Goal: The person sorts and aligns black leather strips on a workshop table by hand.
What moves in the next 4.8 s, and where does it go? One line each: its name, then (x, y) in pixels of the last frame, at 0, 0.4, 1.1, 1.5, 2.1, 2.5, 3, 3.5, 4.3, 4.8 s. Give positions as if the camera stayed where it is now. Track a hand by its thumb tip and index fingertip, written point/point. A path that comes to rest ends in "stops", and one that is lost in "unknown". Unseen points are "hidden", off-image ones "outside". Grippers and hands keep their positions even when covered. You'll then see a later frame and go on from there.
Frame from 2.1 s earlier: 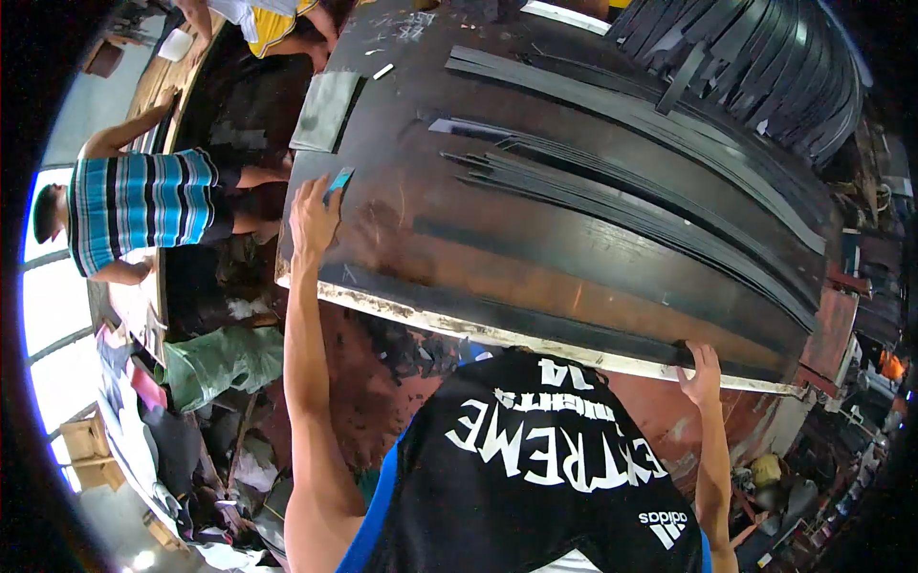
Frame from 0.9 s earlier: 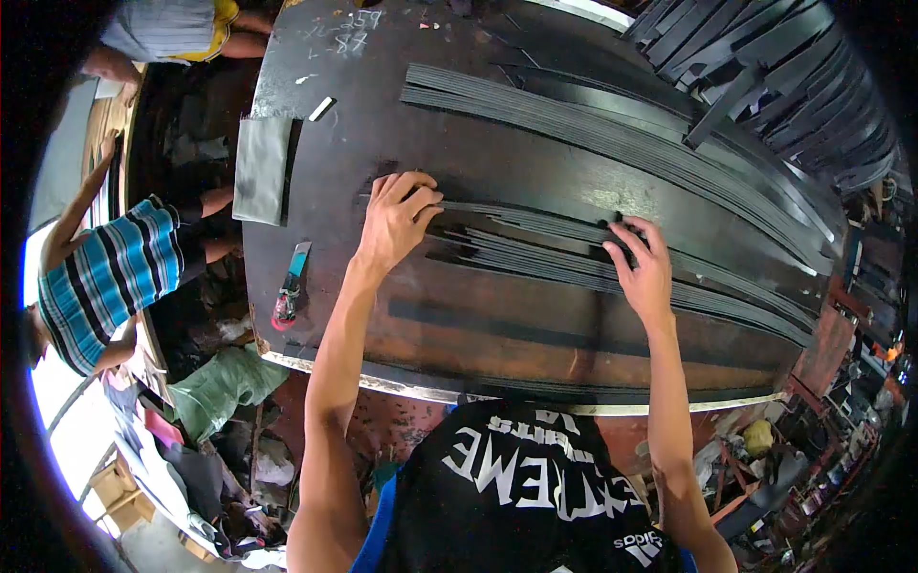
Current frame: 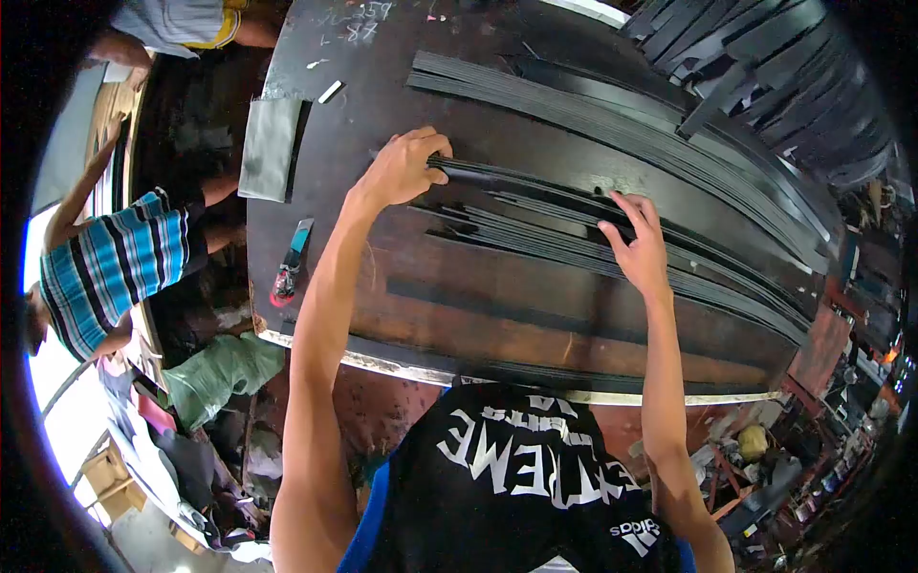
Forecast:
bunch of black leather strips: (602, 206) (594, 195) (679, 220) (680, 222) (643, 344) (597, 358) (604, 347) (591, 341) (549, 334) (566, 332)
left hand: (440, 176)/(444, 154) (444, 164)/(459, 137) (542, 203)/(565, 161) (410, 250)/(393, 176) (311, 393)/(304, 384) (370, 391)/(363, 379) (362, 364)/(358, 348) (364, 359)/(357, 336) (433, 375)/(448, 349) (493, 383)/(518, 357)
right hand: (605, 222)/(613, 195) (615, 203)/(619, 193) (694, 255)/(709, 234) (777, 298)/(788, 282) (787, 389)/(798, 374) (747, 403)/(753, 389) (738, 397)/(748, 386) (736, 398)/(748, 383) (682, 399)/(689, 381) (668, 398)/(679, 378)

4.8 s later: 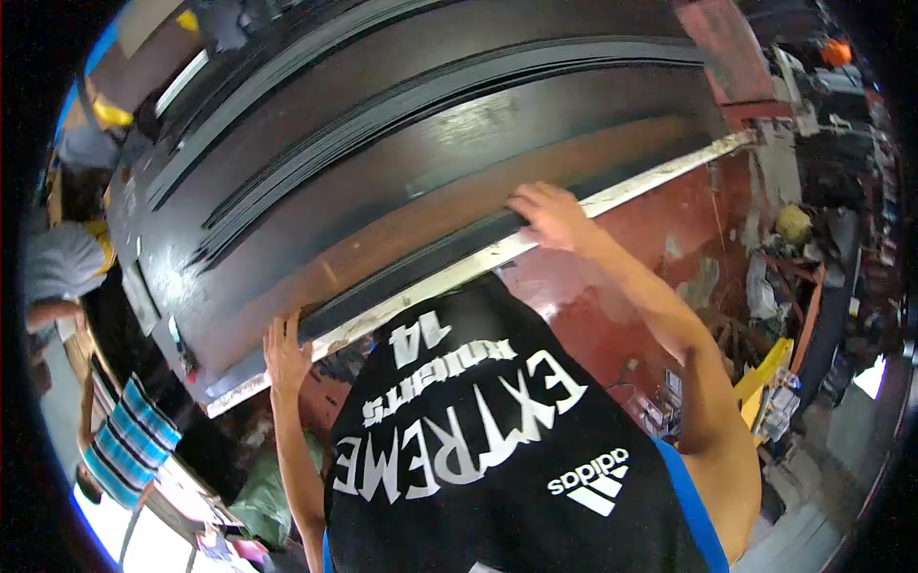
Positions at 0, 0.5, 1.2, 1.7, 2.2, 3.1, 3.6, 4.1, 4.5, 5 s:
bunch of black leather strips: (438, 256) (463, 244) (481, 242) (448, 255) (385, 278) stops
left hand: (304, 343)/(295, 308) (348, 316)/(344, 287) (349, 318)/(345, 285) (356, 308)/(347, 282) (213, 299)/(203, 292) (255, 224)/(231, 185) (257, 221)/(241, 180) (261, 220)/(242, 187) (266, 219)/(236, 178) (189, 284)/(181, 273)
right hand: (526, 233)/(510, 203) (556, 208)/(545, 190) (678, 163)/(668, 143) (624, 160)/(614, 132) (440, 112)/(427, 86) (509, 81)/(481, 52) (503, 80)/(476, 48) (494, 82)/(463, 54) (306, 188)/(274, 139) (290, 198)/(257, 158)

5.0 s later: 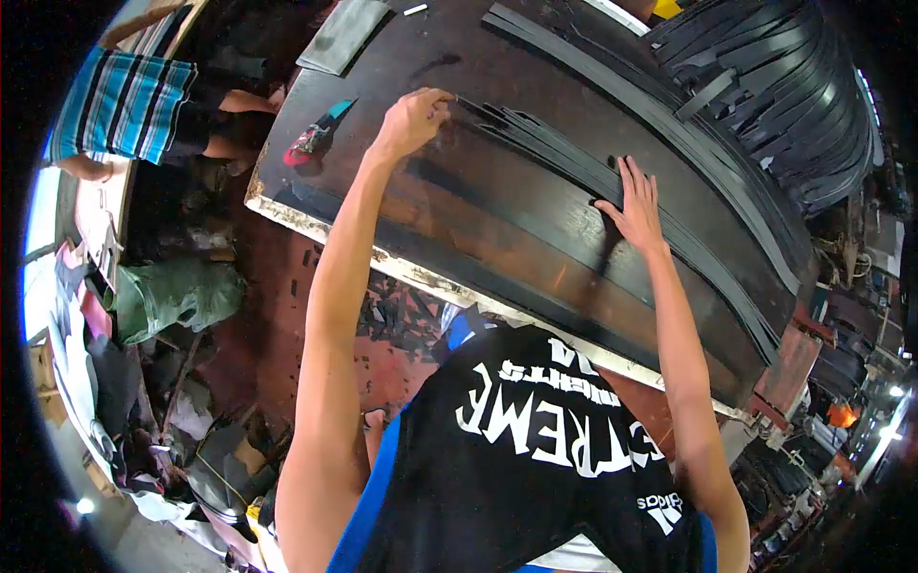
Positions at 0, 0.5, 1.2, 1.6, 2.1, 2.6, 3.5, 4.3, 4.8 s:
bunch of black leather strips: (610, 186) (610, 186) (610, 186) (610, 186) (618, 188) (619, 177) (587, 179) (532, 295) (526, 297)
left hand: (448, 115)/(452, 96) (475, 133)/(469, 121) (447, 112)/(452, 99) (440, 108)/(443, 94) (467, 103)/(474, 93) (483, 81)/(486, 73) (360, 95)/(356, 80) (319, 217)/(315, 200) (326, 218)/(324, 200)
right hand: (598, 203)/(622, 158) (598, 202)/(621, 158) (598, 205)/(622, 160) (600, 206)/(623, 162) (596, 204)/(618, 159) (612, 186)/(614, 179) (768, 344)/(777, 332) (729, 417)/(737, 403) (717, 411)/(727, 395)

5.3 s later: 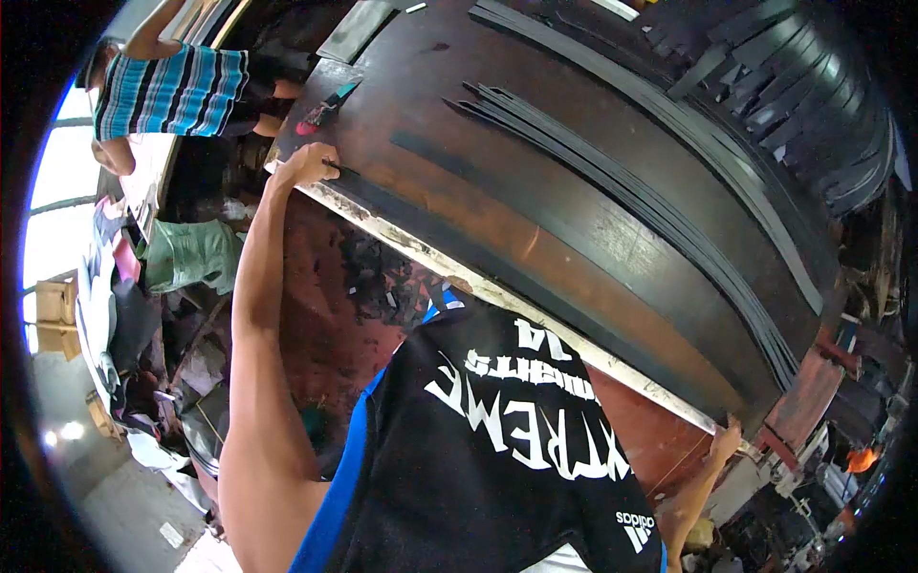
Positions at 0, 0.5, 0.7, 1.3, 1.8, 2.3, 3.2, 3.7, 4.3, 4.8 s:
bunch of black leather strips: (525, 284) (527, 290) (534, 302) (541, 303) (530, 280) (530, 280) (530, 280) (516, 272) (535, 278) (575, 297)
left hand: (333, 174)/(333, 164) (334, 178)/(330, 165) (332, 171)/(338, 156) (344, 174)/(350, 153) (404, 184)/(407, 156) (412, 167)/(412, 151) (303, 173)/(304, 166) (357, 205)/(371, 167) (361, 201)/(386, 183) (362, 197)/(382, 172)
right hand: (716, 428)/(731, 412) (709, 422)/(724, 405) (705, 416)/(719, 402) (695, 419)/(721, 395) (739, 375)/(758, 365) (621, 218)/(644, 191) (510, 122)/(516, 95) (559, 222)/(580, 199) (598, 342)/(607, 319) (598, 344)/(610, 320)

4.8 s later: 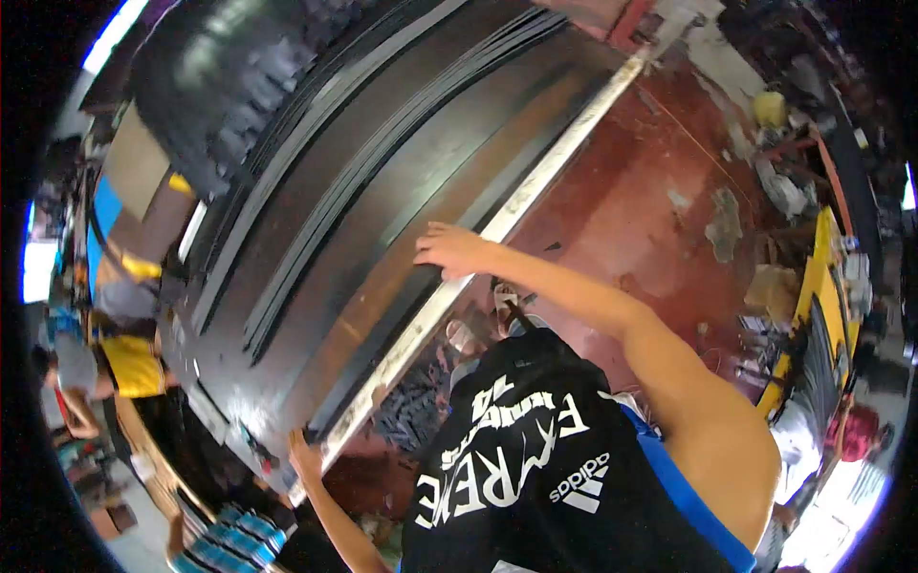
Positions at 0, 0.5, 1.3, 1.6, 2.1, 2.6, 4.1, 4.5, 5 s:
bunch of black leather strips: (422, 282) (511, 184) (581, 90) (581, 89) (580, 89) (588, 85) (592, 91) (588, 92) (589, 84)
left hand: (315, 446)/(298, 426) (376, 296)/(365, 270) (592, 96)/(590, 67) (589, 94)/(590, 66) (593, 96)/(586, 68) (599, 91)/(594, 62) (599, 84)/(598, 75) (596, 86)/(593, 76) (599, 89)/(597, 68)
right hand: (445, 274)/(417, 263) (589, 200)/(586, 197) (642, 295)/(641, 292) (633, 280)/(630, 280) (628, 285)/(624, 287) (629, 276)/(626, 279) stops

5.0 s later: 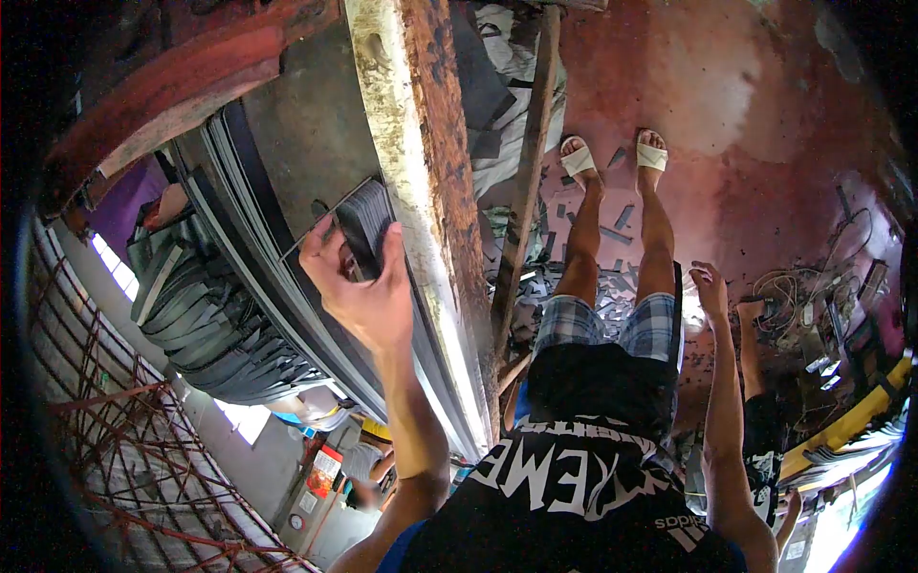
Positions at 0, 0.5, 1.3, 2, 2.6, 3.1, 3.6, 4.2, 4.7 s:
bunch of black leather strips: (370, 236) (367, 223) (364, 225) (363, 218) (364, 213) (411, 366) (404, 358) (393, 369) (412, 403)
left hand: (388, 226)/(329, 221) (384, 212)/(320, 207) (384, 222)/(301, 205) (391, 207)/(322, 209) (390, 210)/(307, 205) (396, 193)/(355, 198) (388, 192)/(354, 198) (398, 200)/(353, 198) (397, 275)/(326, 274)
right hand: (692, 271)/(692, 262) (692, 267)/(692, 261) (695, 265)/(695, 257) (700, 265)/(701, 257) (739, 274)/(740, 265) (757, 234)/(757, 225) (718, 206)/(714, 191) (670, 62)/(664, 50) (569, 143)/(541, 119)

